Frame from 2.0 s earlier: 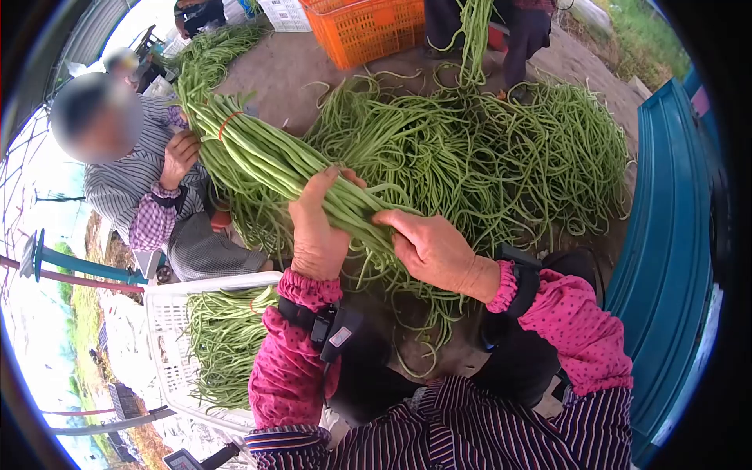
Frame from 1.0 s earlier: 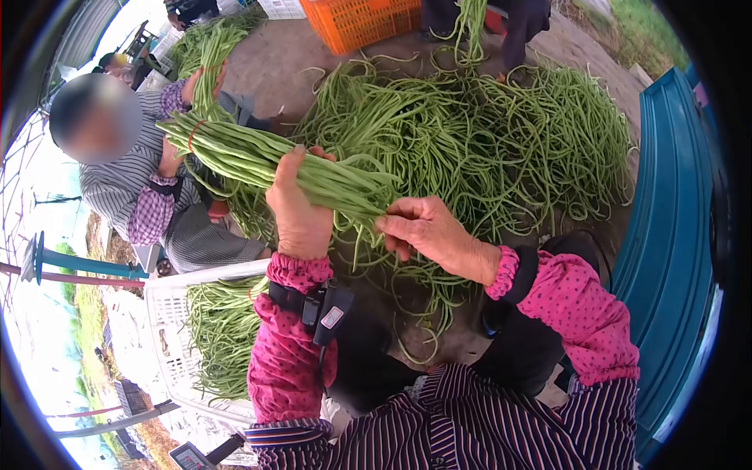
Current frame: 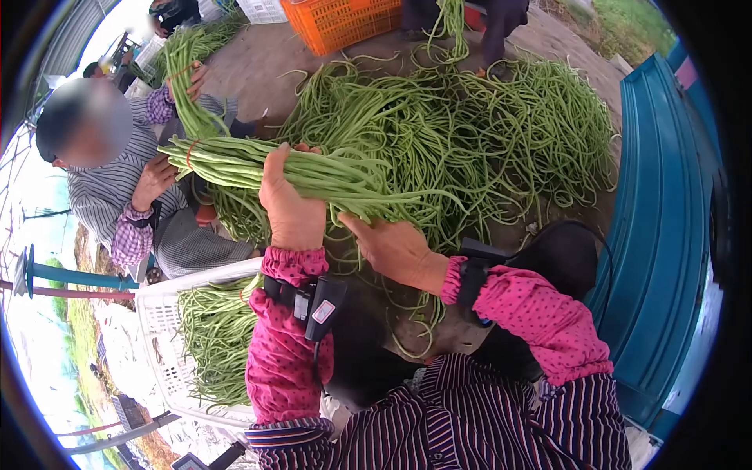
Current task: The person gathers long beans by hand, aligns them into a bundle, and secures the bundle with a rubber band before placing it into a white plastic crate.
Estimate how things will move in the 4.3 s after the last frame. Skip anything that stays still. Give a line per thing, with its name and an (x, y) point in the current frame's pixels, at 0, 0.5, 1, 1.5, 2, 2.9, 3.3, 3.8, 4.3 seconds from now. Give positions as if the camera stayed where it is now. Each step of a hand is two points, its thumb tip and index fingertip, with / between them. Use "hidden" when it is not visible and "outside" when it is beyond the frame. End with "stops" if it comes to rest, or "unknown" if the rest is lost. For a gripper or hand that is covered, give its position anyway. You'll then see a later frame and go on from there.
first-tied long bean bundle with red band: (294, 174) (304, 175) (266, 192) (167, 294) (177, 284) (177, 262) (182, 249) (186, 252) (162, 256)
left hand: (283, 145)/(289, 146) (285, 146)/(291, 149) (225, 181)/(231, 156) (188, 359)/(206, 282) (152, 331)/(199, 228) (95, 238)/(117, 180) (91, 224)/(116, 172) (98, 219)/(115, 188) (76, 239)/(90, 216)
right hand: (366, 244)/(350, 216) (389, 230)/(380, 210) (436, 198)/(434, 202) (393, 256)/(330, 195) (372, 392)/(329, 341) (367, 351)/(337, 301) (370, 323)/(352, 298) (365, 322)/(346, 282) (367, 307)/(355, 275)

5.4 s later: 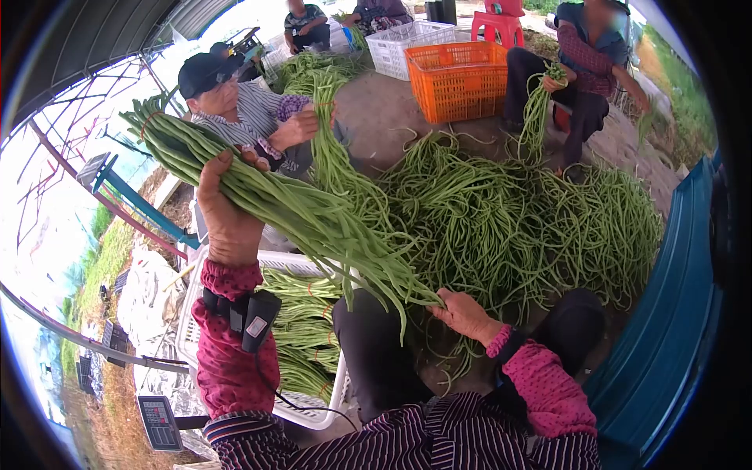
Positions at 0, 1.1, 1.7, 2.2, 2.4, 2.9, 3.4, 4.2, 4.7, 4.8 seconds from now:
first-tied long bean bundle with red band: (270, 197) (207, 216) (170, 245) (171, 250) (167, 257) (120, 272) (282, 370) (271, 363) (271, 362) (265, 361)
left hand: (225, 156)/(235, 154) (157, 182)/(165, 180) (137, 217)/(143, 210) (142, 224)/(147, 217) (141, 231)/(146, 225) (134, 268)/(125, 255) (261, 352)/(265, 332) (317, 384)/(324, 373) (314, 378)/(319, 365) (296, 373)/(298, 364)
right hand: (429, 309)/(442, 302) (444, 312)/(449, 305) (541, 259)/(546, 256) (556, 269)/(557, 272) (558, 269)/(559, 273) (556, 265)/(557, 268) stops

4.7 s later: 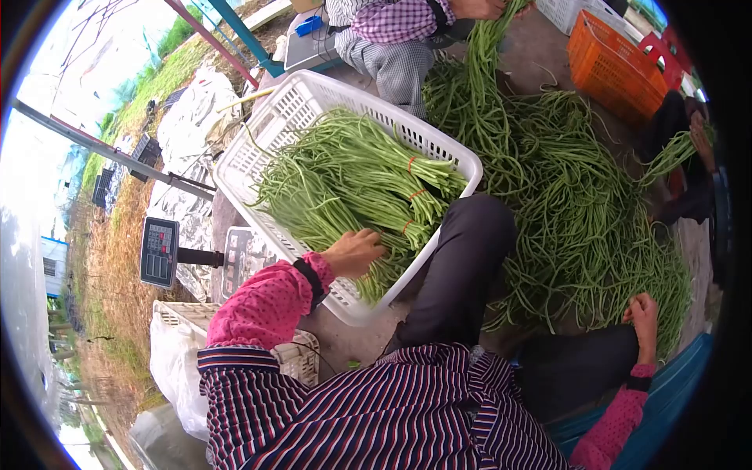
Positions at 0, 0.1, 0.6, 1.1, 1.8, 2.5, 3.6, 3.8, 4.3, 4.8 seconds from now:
first-tied long bean bundle with red band: (323, 223) (318, 220) (336, 233) stops
left hand: (366, 263)/(378, 251) (352, 249)/(358, 240) (304, 210)/(307, 204) (292, 192)/(292, 193) (291, 160)/(284, 169) (295, 166)/(295, 167) (302, 163)/(300, 161) stops

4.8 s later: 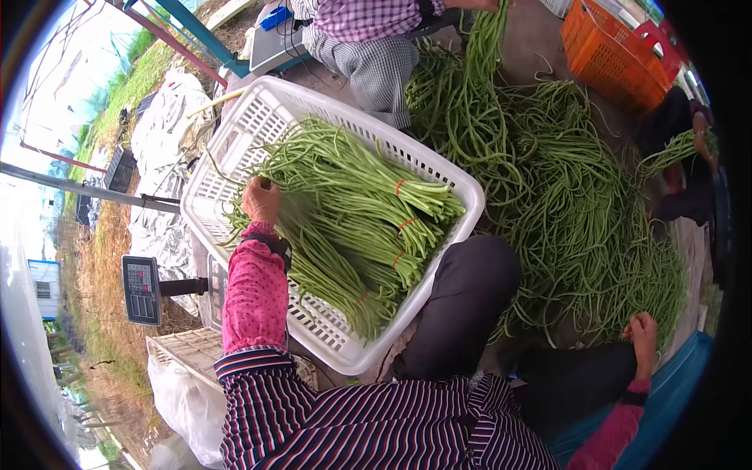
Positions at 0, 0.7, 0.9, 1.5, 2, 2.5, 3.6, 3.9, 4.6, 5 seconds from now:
left hand: (272, 187)/(266, 184) (260, 177)/(265, 179) (264, 176)/(265, 177) (287, 173)/(285, 170) (291, 177)/(291, 174) (293, 176)/(294, 174) (290, 173)/(287, 171) (282, 165)/(282, 165) (555, 297)/(554, 292) (457, 234)/(473, 210)

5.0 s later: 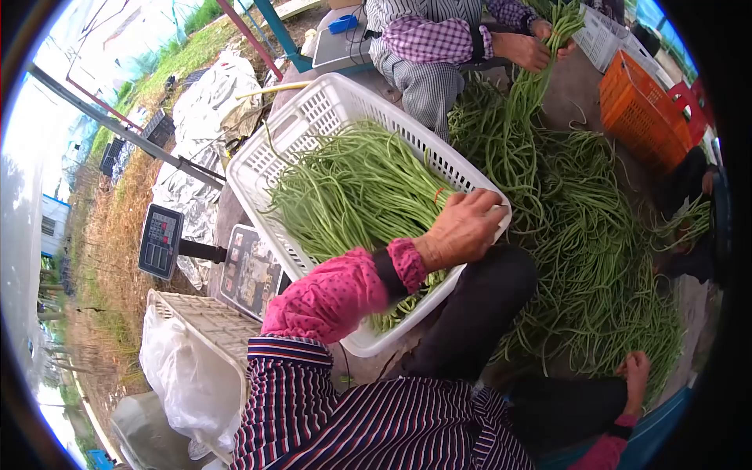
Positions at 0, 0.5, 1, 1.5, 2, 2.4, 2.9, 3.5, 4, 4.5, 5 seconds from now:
long bean bundle with red band: hidden hidden hidden (599, 205) (599, 205) (599, 205) (599, 205) (601, 200) (596, 201) (590, 213) (626, 241)
left hand: (489, 230)/(505, 212) (326, 180)/(312, 164) (304, 177)/(296, 177) (303, 151)/(292, 150) (491, 198)/(496, 189) (523, 200)/(508, 196) (519, 199)/(515, 199) (513, 197)/(515, 196) (511, 197)/(512, 196) (518, 196)/(517, 196) (521, 198)/(511, 196)
right hand: (631, 353)/(628, 359) (632, 349)/(629, 355) (632, 350)/(629, 358) (631, 350)/(627, 357) (623, 350)/(619, 354) (627, 310)/(628, 316) (598, 231)/(601, 229) (569, 197)/(570, 178) (566, 194)/(566, 185) (568, 222)/(568, 219) (656, 231)/(666, 220)

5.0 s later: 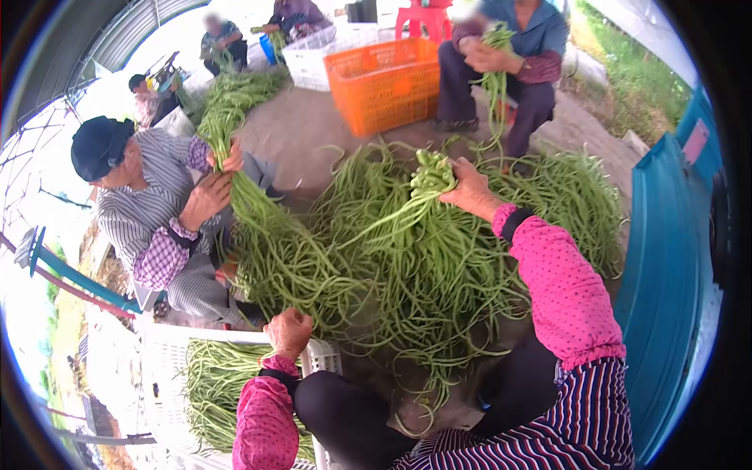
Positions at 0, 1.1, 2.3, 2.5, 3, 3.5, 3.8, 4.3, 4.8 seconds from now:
long bean bundle with red band: (432, 223) (458, 327) (431, 287) (412, 283) (403, 282) (405, 279) (400, 283) (356, 271) (343, 273)
single long bean: hidden hidden hidden hidden hidden hidden (442, 302) (520, 278) (543, 225)
left hand: (305, 317)/(300, 321) (467, 372)/(478, 299) (398, 253)/(433, 250) (369, 245)/(416, 245) (354, 248)/(398, 237) (359, 255)/(398, 244) (350, 256)/(390, 245) (285, 250)/(319, 225) (266, 259)/(298, 234)
right hand: (439, 195)/(440, 170) (488, 385)/(461, 318) (463, 290)/(457, 254) (461, 299)/(455, 270) (445, 295)/(450, 297) (443, 286)/(448, 279) (437, 303)/(447, 295) (530, 245)/(520, 245) (651, 192)/(644, 187)

